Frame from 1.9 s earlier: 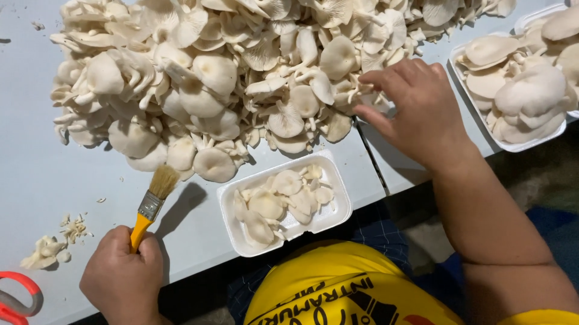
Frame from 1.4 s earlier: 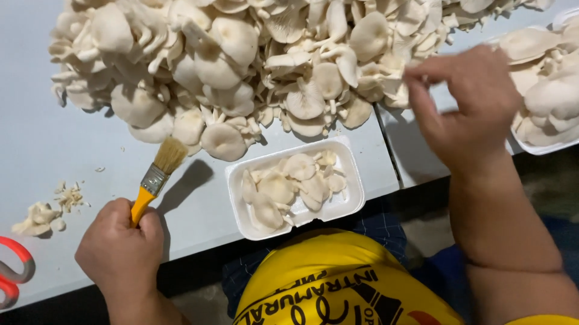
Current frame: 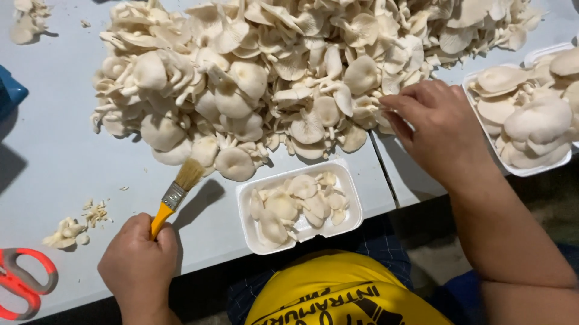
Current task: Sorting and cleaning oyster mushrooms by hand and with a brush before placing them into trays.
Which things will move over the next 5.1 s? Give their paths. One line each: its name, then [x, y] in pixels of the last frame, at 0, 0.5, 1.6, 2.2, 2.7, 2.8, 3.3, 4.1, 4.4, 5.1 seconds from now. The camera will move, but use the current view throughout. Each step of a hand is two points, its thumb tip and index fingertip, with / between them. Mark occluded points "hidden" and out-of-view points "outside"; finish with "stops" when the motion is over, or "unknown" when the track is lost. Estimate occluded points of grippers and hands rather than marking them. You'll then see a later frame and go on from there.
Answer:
paintbrush with yellow handle: [175, 196] [175, 197] [177, 196] [178, 195] [178, 195] [179, 196] [178, 194] [230, 127] [230, 135] [221, 143]
oval white oyster mushroom: [307, 129] [307, 129] [307, 129] [307, 129] [307, 129] [307, 129] [310, 121] [295, 183] [263, 196] [270, 200]
small oyster mushroom piece: hidden [379, 118] [302, 220] [298, 222] [294, 224] [294, 224] [294, 224] hidden hidden hidden
left hand: [154, 234]/[149, 247] [154, 235]/[150, 247] [155, 232]/[150, 245] [156, 233]/[151, 247] [155, 234]/[151, 247] [156, 233]/[152, 247] [155, 230]/[151, 243] [195, 159]/[191, 161] [193, 164]/[185, 174] [180, 172]/[177, 184]
right hand: [385, 117]/[385, 102] [375, 115]/[378, 106] [314, 223]/[306, 217] [300, 221]/[302, 214] [331, 125]/[325, 119] [320, 118]/[308, 111] [322, 110]/[316, 106] [303, 168]/[301, 166] [276, 194]/[270, 184] [355, 31]/[349, 36]

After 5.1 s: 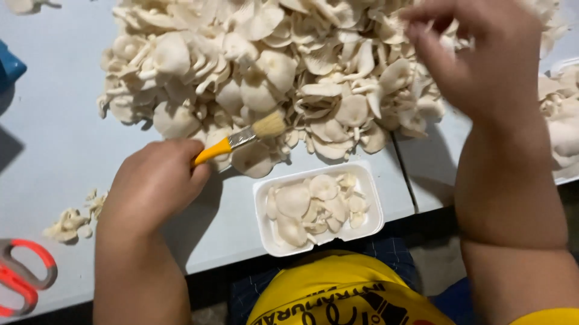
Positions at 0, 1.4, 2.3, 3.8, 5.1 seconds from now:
paintbrush with yellow handle: [242, 138] [249, 154] [183, 248] [134, 289] [140, 241]
small round oyster mushroom with thin stem: hidden [392, 30] [245, 198] [168, 265] [382, 170]
left hand: [198, 167]/[193, 179] [209, 177]/[200, 189] [145, 298]/[132, 307] outside [118, 296]/[109, 304]
right hand: [405, 26]/[397, 30] [410, 19]/[404, 10] [262, 194]/[254, 191] [171, 251]/[169, 248] [400, 161]/[384, 148]

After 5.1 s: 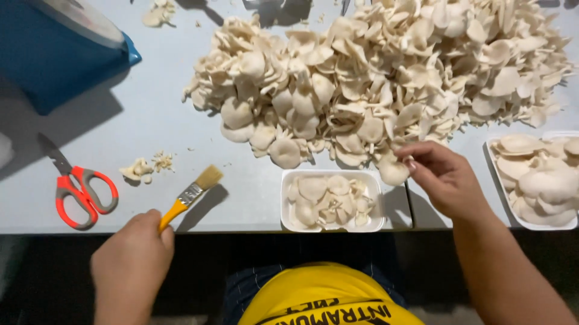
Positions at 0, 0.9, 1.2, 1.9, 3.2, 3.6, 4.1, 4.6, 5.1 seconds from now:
paintbrush with yellow handle: [190, 195] [199, 185] [199, 185] [197, 189] [193, 190] stops
small round oyster mushroom with thin stem: [394, 171] [397, 168] [394, 169] [391, 171] [389, 175] [388, 176] [387, 177] [383, 187] [383, 187]
left hand: [163, 232]/[154, 237] [178, 217]/[173, 226] [177, 218]/[172, 227] [174, 218]/[169, 229] stops
right hand: [408, 166]/[397, 154] [411, 171]/[409, 164] [407, 176]/[407, 168] [404, 182]/[404, 174] [400, 187]/[399, 180] [399, 187]/[397, 181] [398, 189]/[396, 182] [394, 194]/[392, 191] [394, 194]/[391, 191]

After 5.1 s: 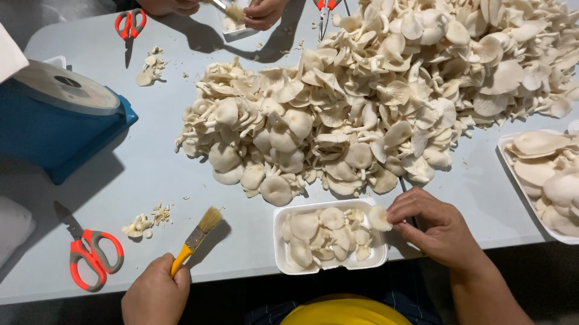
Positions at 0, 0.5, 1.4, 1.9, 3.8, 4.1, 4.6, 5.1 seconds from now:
paintbrush with yellow handle: [195, 238] [196, 239] [196, 239] [195, 239] hidden [238, 129] [162, 192] [200, 185]
right hand: [393, 225]/[389, 222] [394, 225]/[390, 222] [393, 225]/[389, 222] [394, 225]/[390, 222] [503, 83]/[500, 81] [361, 88]/[355, 88] [460, 86]/[462, 78] [423, 105]/[428, 98]

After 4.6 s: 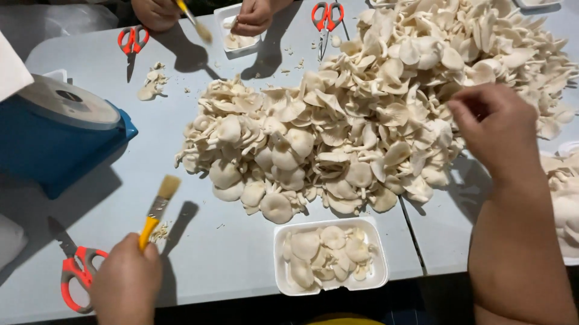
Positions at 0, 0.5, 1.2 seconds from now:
paintbrush with yellow handle: [158, 208] [197, 200] [198, 201]
left hand: [145, 248]/[142, 256] [183, 236]/[180, 243] [185, 236]/[183, 244]
right hand: [453, 108]/[455, 101] [418, 125]/[423, 119] [415, 126]/[425, 123]

